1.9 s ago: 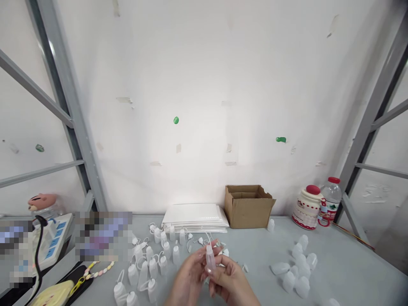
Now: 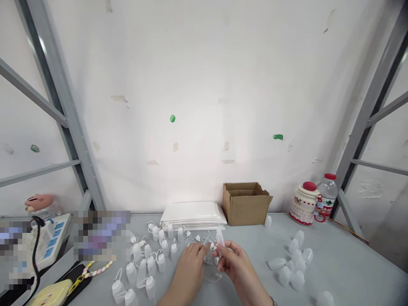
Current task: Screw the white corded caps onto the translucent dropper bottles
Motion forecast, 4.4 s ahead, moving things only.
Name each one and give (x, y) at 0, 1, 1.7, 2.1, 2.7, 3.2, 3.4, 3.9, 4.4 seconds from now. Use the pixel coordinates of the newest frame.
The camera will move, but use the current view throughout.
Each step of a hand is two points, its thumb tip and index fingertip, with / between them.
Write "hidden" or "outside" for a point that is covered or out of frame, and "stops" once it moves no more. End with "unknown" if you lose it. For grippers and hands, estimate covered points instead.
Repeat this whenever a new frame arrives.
translucent dropper bottle: (221, 239) (220, 239) (220, 241) (216, 246) stops
white corded cap: (219, 230) (219, 232) (218, 233) (214, 239) stops
left hand: (200, 258)/(212, 248) (197, 256)/(206, 249) (204, 245)/(206, 241) (203, 245)/(205, 245) (201, 251)/(207, 243) (201, 247)/(204, 253) (202, 248)/(203, 254) (200, 252)/(206, 247) (200, 242)/(201, 236)

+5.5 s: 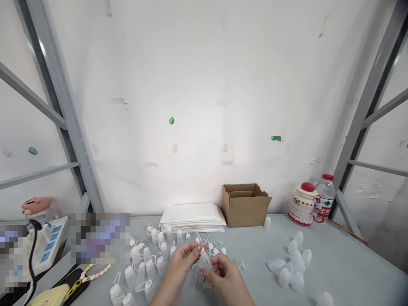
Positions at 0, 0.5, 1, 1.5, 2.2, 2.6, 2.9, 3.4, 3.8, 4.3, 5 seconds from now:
translucent dropper bottle: (206, 262) (206, 265) (208, 259) (207, 258) (207, 257) (212, 264) (208, 260) (216, 247) (217, 249) (209, 257) (209, 259)
white corded cap: (203, 252) (203, 255) (205, 252) (202, 250) (202, 250) (207, 256) (204, 253) (211, 239) (209, 243) (202, 252) (203, 254)
left hand: (203, 245)/(205, 249) (203, 246)/(207, 246) (204, 246)/(205, 245) (201, 244)/(203, 242) (201, 244)/(204, 242) (206, 249)/(211, 251) (202, 245)/(208, 245) (204, 248)/(207, 245) (197, 241)/(196, 237) (192, 242)/(194, 234) (200, 244)/(199, 239)
right hand: (201, 270)/(207, 270) (206, 265)/(203, 270) (212, 254)/(210, 259) (212, 252)/(205, 268) (208, 258)/(210, 264) (215, 247)/(207, 276) (211, 256)/(207, 265) (221, 246)/(215, 252) (221, 247)/(216, 256) (215, 255)/(208, 259) (216, 262)/(210, 259)

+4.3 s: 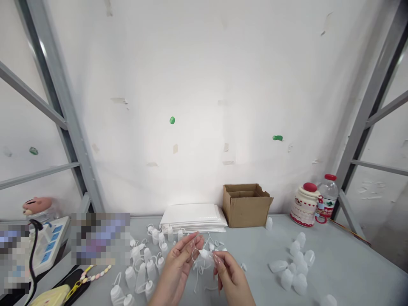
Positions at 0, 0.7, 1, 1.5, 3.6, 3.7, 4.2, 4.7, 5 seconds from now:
translucent dropper bottle: (210, 258) (211, 260) (211, 259) (211, 260) (168, 275) stops
white corded cap: (203, 253) (204, 255) (205, 253) (206, 254) (168, 268) stops
translucent dropper bottle: (270, 223) (270, 223) (270, 223) (270, 223) hidden hidden (228, 232) (216, 254) (215, 262)
white corded cap: hidden hidden hidden hidden (199, 251) (199, 251) (199, 256) (207, 247) (207, 251)
left hand: (193, 242)/(195, 234) (201, 245)/(200, 240) (199, 243)/(201, 241) (202, 245)/(207, 247) (204, 269)/(206, 260) (202, 270)/(205, 264) (203, 258)/(205, 254) (206, 252)/(205, 247) (206, 253)/(206, 249)
right hand: (216, 256)/(210, 260) (217, 263)/(211, 260) (217, 259)/(211, 260) (215, 260)/(211, 259) (260, 213)/(262, 207) (259, 217)/(261, 212) (224, 236)/(223, 234) (213, 258)/(212, 260) (212, 266)/(209, 267)

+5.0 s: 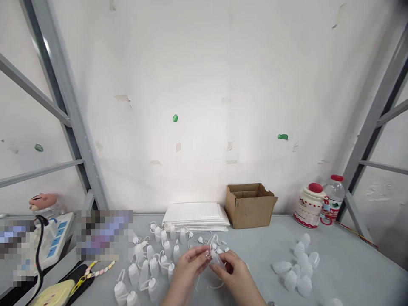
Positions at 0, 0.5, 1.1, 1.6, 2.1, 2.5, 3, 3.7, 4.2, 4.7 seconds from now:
translucent dropper bottle: (218, 261) (217, 263) (222, 257) (223, 255) (214, 264) (216, 261) (213, 266) (213, 269) (214, 269) (214, 265)
left hand: (209, 252)/(209, 248) (208, 250)/(209, 246) (206, 245)/(208, 248) (206, 246)/(206, 244) (207, 247)/(208, 246) (209, 250)/(214, 245) (209, 251)/(217, 247) (208, 253)/(217, 255) (207, 254)/(218, 254) (206, 247)/(213, 249)
right hand: (215, 265)/(212, 266) (215, 268)/(212, 264) (220, 261)/(216, 257) (218, 257)/(216, 253) (212, 269)/(209, 265) (211, 261)/(209, 260) (214, 261)/(205, 274) (212, 264)/(206, 278) (215, 263)/(205, 275) (213, 262)/(208, 275)

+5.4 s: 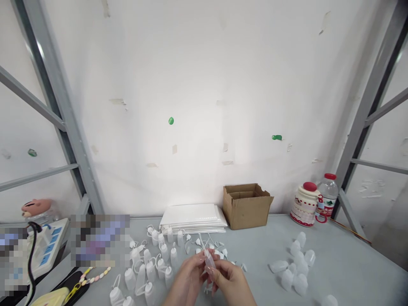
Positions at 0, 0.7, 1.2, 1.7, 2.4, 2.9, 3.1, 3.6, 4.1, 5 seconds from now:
translucent dropper bottle: (210, 264) (211, 270) (210, 274) (210, 270) (208, 264) stops
left hand: (206, 256)/(214, 253) (205, 256)/(217, 255) (206, 253)/(215, 256) (206, 251)/(214, 250) (207, 254)/(213, 246) (204, 256)/(213, 252) (203, 256)/(214, 252) (203, 256)/(211, 254) (208, 271)/(215, 257) (205, 257)/(216, 252)
right hand: (207, 265)/(206, 275) (215, 267)/(205, 277) (214, 270)/(204, 284) (216, 267)/(207, 280) (207, 272)/(203, 268) (205, 274)/(207, 273) (205, 273)/(207, 273) (205, 275)/(209, 277) (204, 271)/(202, 262) (204, 275)/(205, 275)

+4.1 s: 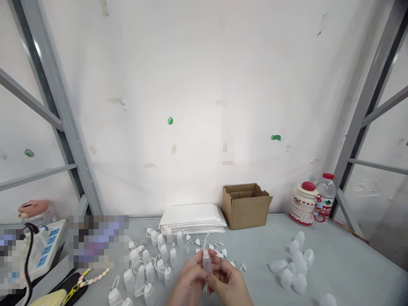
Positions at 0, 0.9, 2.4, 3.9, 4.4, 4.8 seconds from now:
translucent dropper bottle: (207, 265) (207, 268) (209, 263) (203, 256) (208, 261) (209, 266)
white corded cap: (206, 253) (205, 255) (208, 250) (206, 247) (217, 254) (217, 261)
left hand: (208, 272)/(215, 257) (205, 258)/(215, 252) (204, 250)/(215, 249) (203, 247)/(205, 243) (210, 252)/(211, 264) (206, 249)/(207, 279)
right hand: (204, 271)/(202, 262) (203, 275)/(205, 275) (207, 270)/(203, 270) (235, 261)/(229, 260) (219, 256)/(221, 256) (217, 263)/(217, 260)

